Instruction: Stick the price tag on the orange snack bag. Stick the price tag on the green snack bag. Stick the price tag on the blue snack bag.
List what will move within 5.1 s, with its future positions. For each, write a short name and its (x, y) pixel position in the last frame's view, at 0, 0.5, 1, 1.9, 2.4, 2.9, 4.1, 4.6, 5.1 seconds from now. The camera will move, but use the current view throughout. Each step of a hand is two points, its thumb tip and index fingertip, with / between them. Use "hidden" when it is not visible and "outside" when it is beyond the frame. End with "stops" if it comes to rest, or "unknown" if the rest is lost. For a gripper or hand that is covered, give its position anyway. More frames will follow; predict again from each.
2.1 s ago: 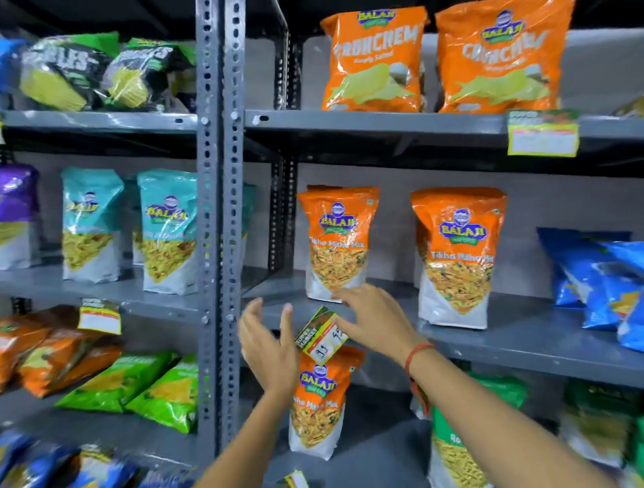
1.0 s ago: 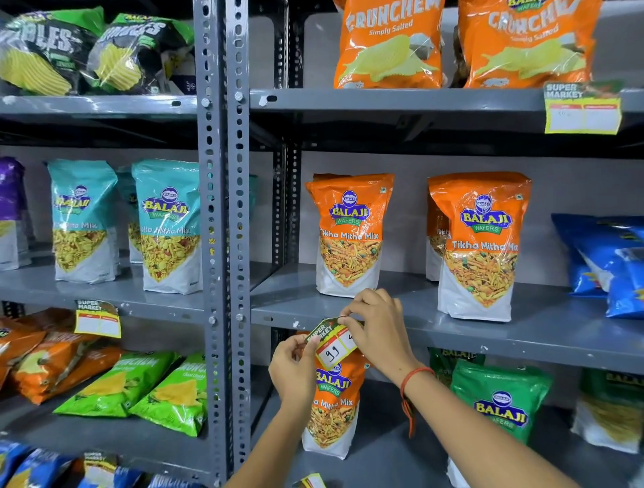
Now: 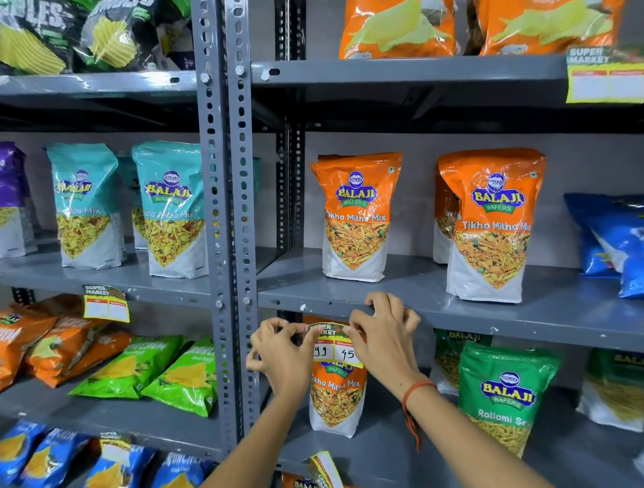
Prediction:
price tag marked 99/45: (335, 344) (336, 322) (335, 321) hidden hidden hidden hidden hidden hidden
left hand: (320, 324)/(309, 333) (321, 300)/(310, 309) (304, 294)/(281, 304) outside outside outside outside outside outside
right hand: (349, 331)/(355, 330) (352, 306)/(357, 309) (372, 306)/(392, 298) outside outside outside outside unknown

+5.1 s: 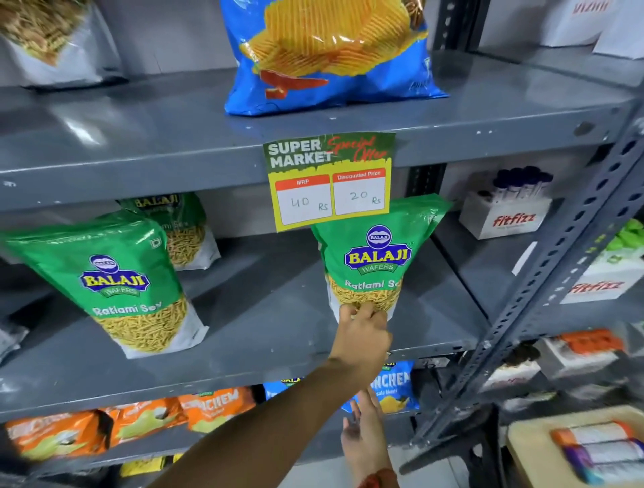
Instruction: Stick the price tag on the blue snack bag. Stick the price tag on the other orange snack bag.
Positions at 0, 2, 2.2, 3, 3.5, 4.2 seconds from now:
left hand: (373, 356)/(374, 348) (241, 392)/(222, 379) (84, 427)/(66, 429) outside outside outside
right hand: (353, 390)/(354, 382) (306, 384)/(324, 391) (166, 402)/(180, 402) outside outside outside

